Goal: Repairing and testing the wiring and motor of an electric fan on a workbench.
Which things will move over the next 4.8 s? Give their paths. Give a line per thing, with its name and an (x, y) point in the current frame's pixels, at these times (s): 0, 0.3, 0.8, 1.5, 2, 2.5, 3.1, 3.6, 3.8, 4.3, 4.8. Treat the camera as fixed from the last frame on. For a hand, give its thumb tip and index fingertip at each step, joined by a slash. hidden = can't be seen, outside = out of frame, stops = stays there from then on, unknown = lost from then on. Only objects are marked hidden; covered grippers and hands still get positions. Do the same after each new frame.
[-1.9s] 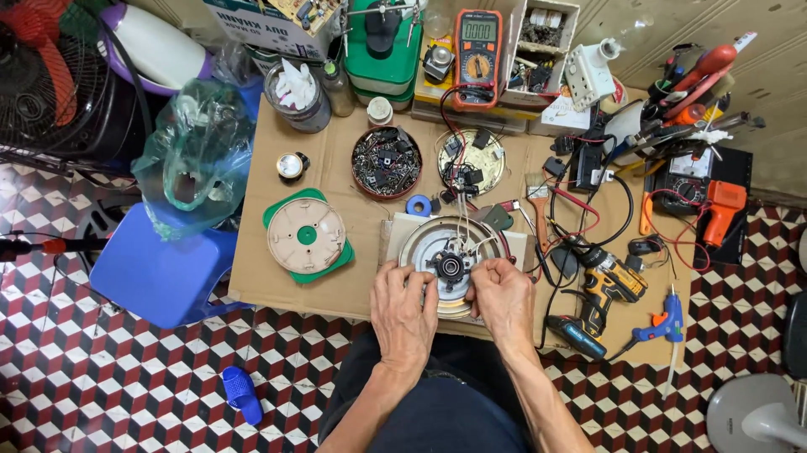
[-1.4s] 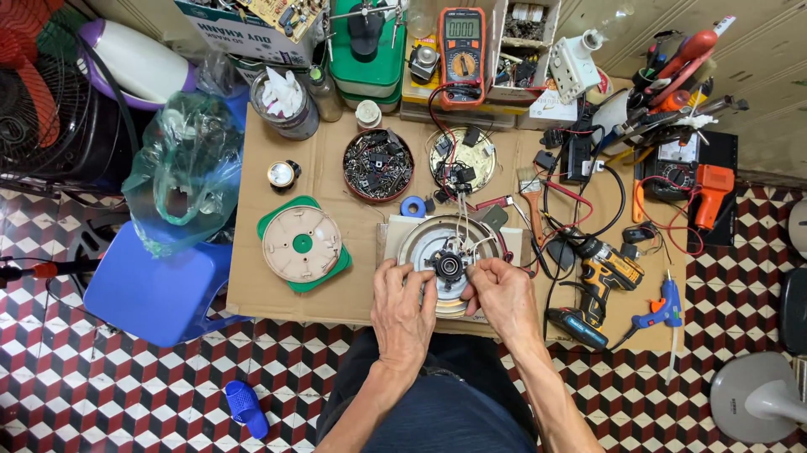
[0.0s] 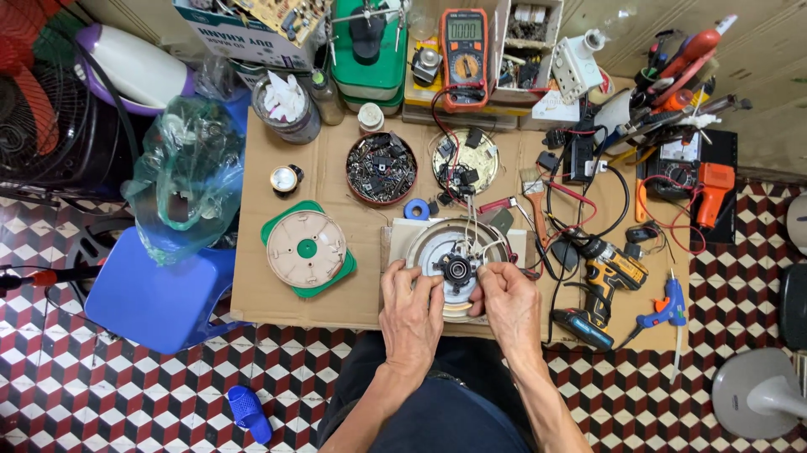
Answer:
upturned steel electric kettle with exposed wiring: (456, 268) (455, 263) (457, 267) (454, 265) (458, 264) (458, 261) (444, 256) stops
left hand: (439, 289)/(438, 279) (428, 269)/(423, 256) (452, 246)/(447, 241) (446, 243)/(439, 244) (455, 238)/(448, 238) (454, 232)/(448, 231) (420, 214)/(425, 205) (434, 206)/(432, 199) (436, 206)/(428, 201) (438, 210)/(427, 208) (438, 209)/(429, 210)
right hand: (482, 267)/(475, 273) (489, 268)/(482, 264) (493, 269)/(505, 248) (494, 256)/(498, 238) (498, 255)/(499, 235) (498, 255)/(499, 236) (471, 288)/(481, 300) (470, 243)/(462, 237) (472, 243)/(468, 238) (470, 247)/(475, 241) (480, 244)/(481, 238)

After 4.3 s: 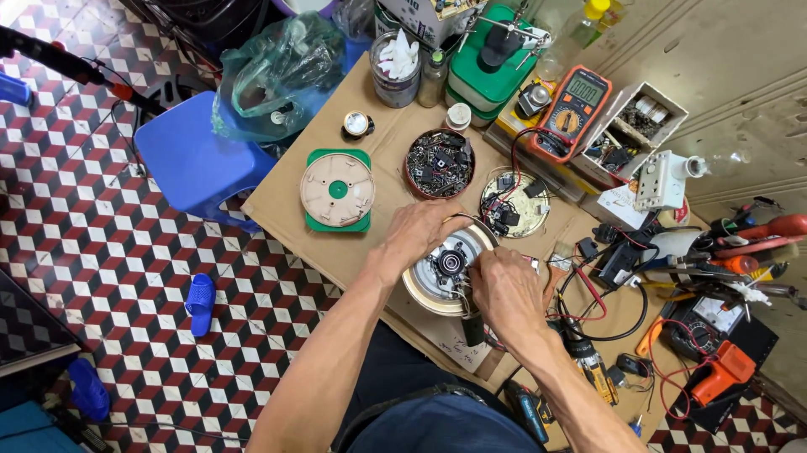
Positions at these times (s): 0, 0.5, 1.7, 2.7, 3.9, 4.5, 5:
upturned steel electric kettle with exposed wiring: (450, 263) (451, 264) (456, 265) (457, 272) (482, 285) stops
orange-handled knife: (648, 338) (648, 338) (648, 338) (648, 338) (648, 338) (648, 338) (670, 330)
left hand: (468, 223)/(461, 217) (469, 222)/(461, 220) (469, 222)/(463, 220) (444, 233)/(442, 224) (472, 233)/(472, 224) (484, 234)/(481, 224) (483, 232)/(477, 222)
right hand: (476, 272)/(484, 270) (487, 277)/(491, 272) (493, 282)/(494, 274) (638, 286)/(627, 284) (748, 363)/(747, 351) (654, 346)/(669, 350) (658, 343)/(675, 347)

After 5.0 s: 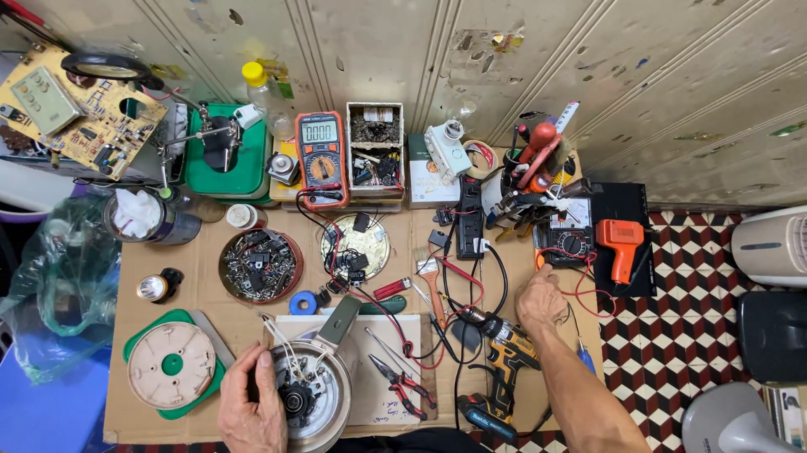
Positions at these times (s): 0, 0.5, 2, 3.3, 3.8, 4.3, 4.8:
upturned steel electric kettle with exposed wiring: (296, 399) (295, 397) (323, 394) (323, 394) (323, 394) (323, 394) (330, 399)
orange-handled knife: (538, 257) (539, 257) (516, 363) outside outside (417, 435) (383, 425)
left hand: (267, 357)/(261, 347) (262, 356)/(255, 345) (244, 376)/(247, 357) (368, 399)/(375, 398) outside outside/(247, 430) (279, 392)/(282, 378)
right hand: (529, 281)/(544, 274) (533, 276)/(552, 268) (521, 419)/(513, 389) outside outside outside outside/(292, 430)

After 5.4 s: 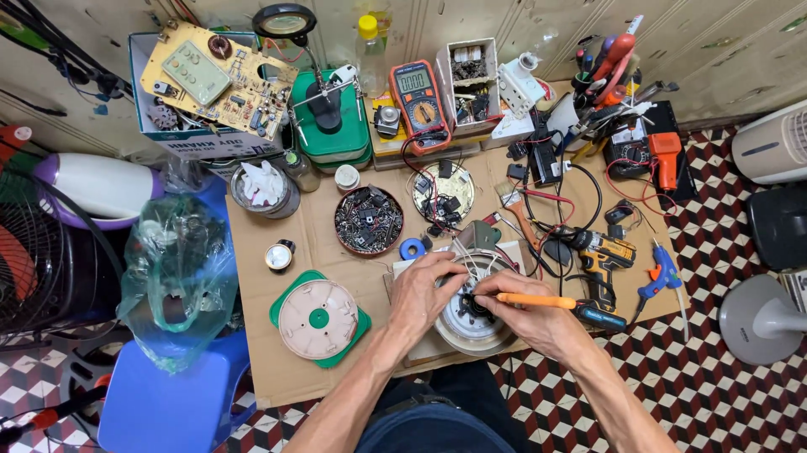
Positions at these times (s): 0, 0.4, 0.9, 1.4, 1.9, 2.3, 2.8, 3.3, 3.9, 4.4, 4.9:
upturned steel electric kettle with exposed wiring: (475, 303) (479, 306) (478, 307) (477, 306) (477, 301) (477, 298) (470, 301) (444, 284) stops
orange-handled knife: (520, 298) (539, 302) (522, 300) (519, 316) (498, 326) (481, 352) (593, 284) (547, 244) (533, 242) stops
left hand: (464, 281)/(463, 270) (466, 281)/(463, 273) (466, 283)/(463, 275) (465, 282)/(460, 275) (466, 278)/(460, 272) (465, 277)/(457, 273) (463, 277)/(458, 271) (344, 253)/(349, 248) (294, 255)/(262, 241) (309, 250)/(278, 230) (327, 241)/(332, 261)
right hand: (481, 304)/(479, 297) (501, 306)/(497, 297) (491, 309)/(487, 299) (486, 314)/(481, 298) (480, 317)/(472, 298) (472, 336)/(466, 303) (567, 286)/(541, 299) (536, 261)/(535, 267) (553, 279)/(562, 267) (555, 273)/(560, 268) (513, 264)/(522, 243)

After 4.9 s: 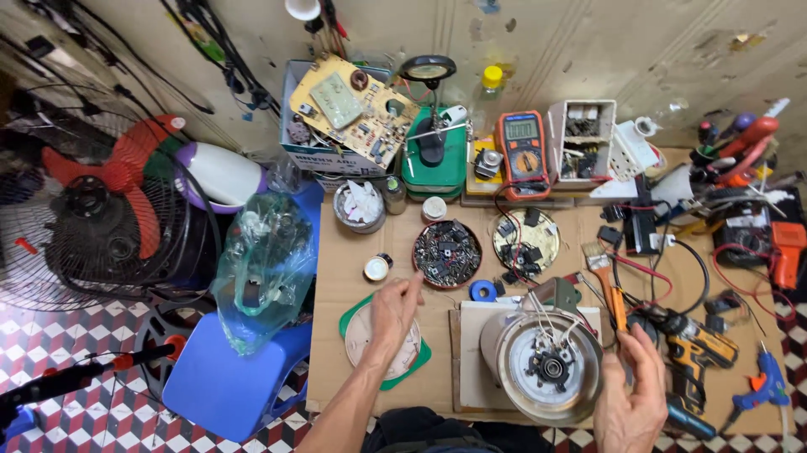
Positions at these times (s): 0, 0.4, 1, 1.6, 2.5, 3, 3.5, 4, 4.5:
small pale green remote control: (337, 101) (337, 101) (337, 109) (361, 134) outside outside outside (789, 428) outside
left hand: (416, 276)/(415, 295) (387, 286)/(391, 315) (363, 112)/(305, 93) (379, 159)/(322, 123) (617, 394)/(625, 374) outside (724, 399)/(706, 372) (661, 394)/(646, 374) (635, 425)/(622, 399)
right hand: (610, 356)/(625, 336) (528, 344)/(540, 319) (510, 335)/(516, 316) (519, 331)/(510, 320) outside outside outside outside/(798, 405) outside

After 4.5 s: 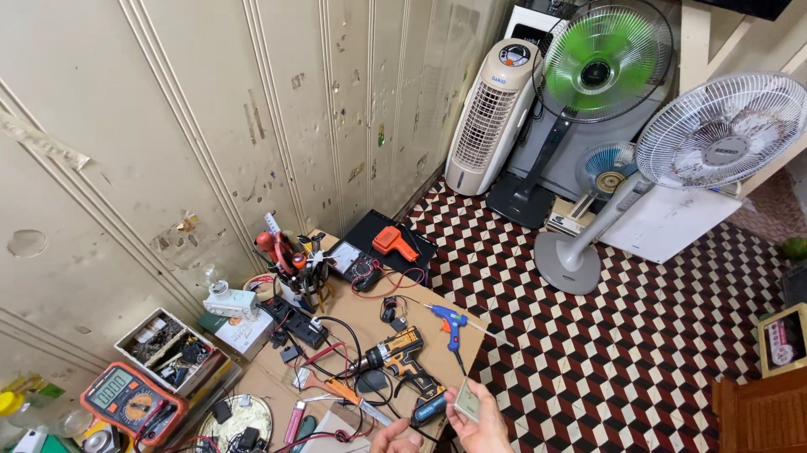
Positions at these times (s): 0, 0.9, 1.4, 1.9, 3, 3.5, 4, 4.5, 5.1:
small pale green remote control: (469, 400) (417, 372) (381, 397) outside outside outside outside outside hidden
left hand: (417, 436)/(402, 426) (386, 425)/(392, 421) unknown
right hand: (473, 382)/(463, 386) (418, 349)/(403, 351) (376, 372)/(366, 375) outside/(302, 447) outside outside outside outside outside

